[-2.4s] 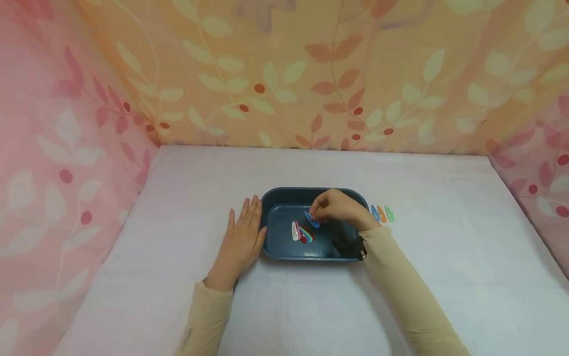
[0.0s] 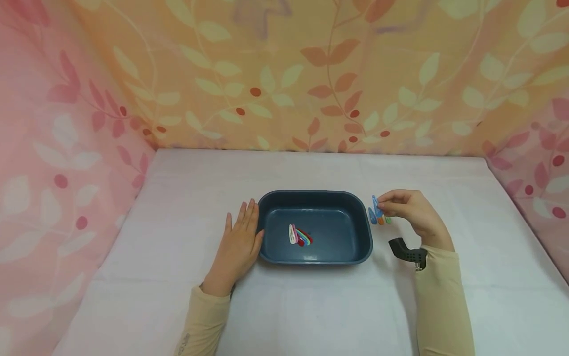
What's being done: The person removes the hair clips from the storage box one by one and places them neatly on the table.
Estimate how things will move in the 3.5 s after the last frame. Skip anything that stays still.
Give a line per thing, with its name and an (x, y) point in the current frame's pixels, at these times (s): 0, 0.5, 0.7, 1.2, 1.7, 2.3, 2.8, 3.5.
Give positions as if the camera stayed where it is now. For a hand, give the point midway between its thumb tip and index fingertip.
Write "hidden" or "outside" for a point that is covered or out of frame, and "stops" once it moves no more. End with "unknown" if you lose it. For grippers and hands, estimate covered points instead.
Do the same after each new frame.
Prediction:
blue hair clip: (377, 207) (386, 208) (388, 209) (391, 211) stops
right hand: (378, 205) (387, 205) (389, 207) (393, 211) (395, 213) (394, 213) (397, 213) (401, 207)

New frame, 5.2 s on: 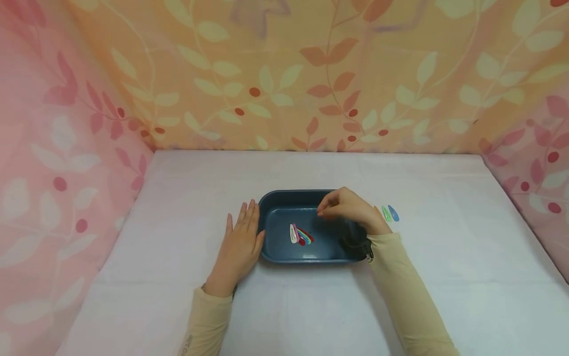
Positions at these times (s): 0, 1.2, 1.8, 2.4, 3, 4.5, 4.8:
dark red hair clip: (308, 233) (308, 233) (306, 232) (309, 230) (313, 221) (348, 209) (355, 208)
right hand: (318, 215) (305, 233) (305, 235) (308, 229) (312, 219) (350, 209) (357, 208)

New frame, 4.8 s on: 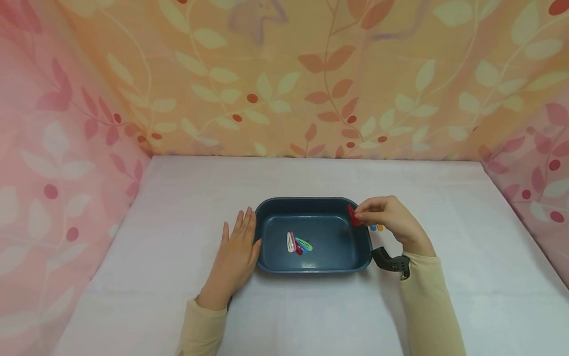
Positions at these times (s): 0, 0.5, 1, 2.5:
dark red hair clip: (354, 216) (364, 211) (374, 209) (401, 211)
right hand: (356, 215) (366, 212) (375, 209) (403, 211)

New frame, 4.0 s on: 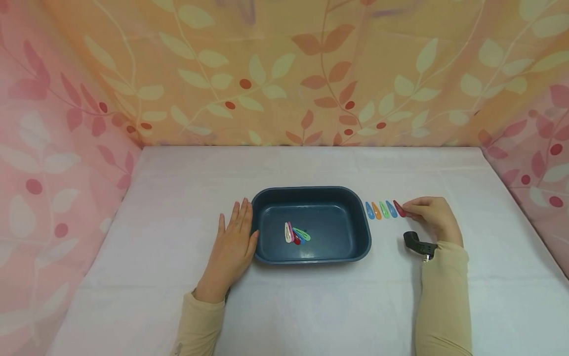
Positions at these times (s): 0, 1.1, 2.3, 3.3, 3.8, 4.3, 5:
right hand: (405, 209) (405, 200) (354, 205) (314, 216) (306, 223) (303, 231) (303, 234)

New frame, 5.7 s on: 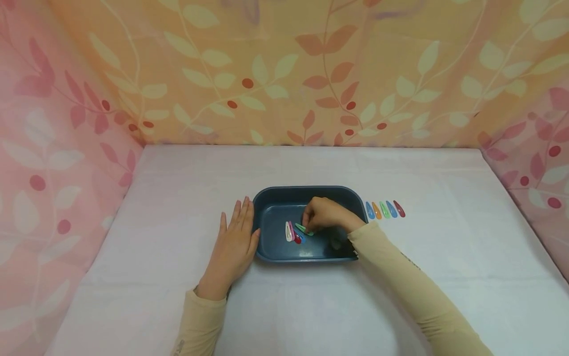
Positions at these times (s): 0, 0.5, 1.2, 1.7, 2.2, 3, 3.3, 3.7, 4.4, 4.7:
mint green hair clip: (304, 229) (304, 226) (307, 219) (312, 217) (323, 213) (341, 211) (349, 209) (360, 206) (381, 201) (388, 200)
right hand: (305, 231) (305, 228) (307, 221) (313, 220) (324, 216) (343, 214) (351, 213) (361, 210) (382, 202) (390, 202)

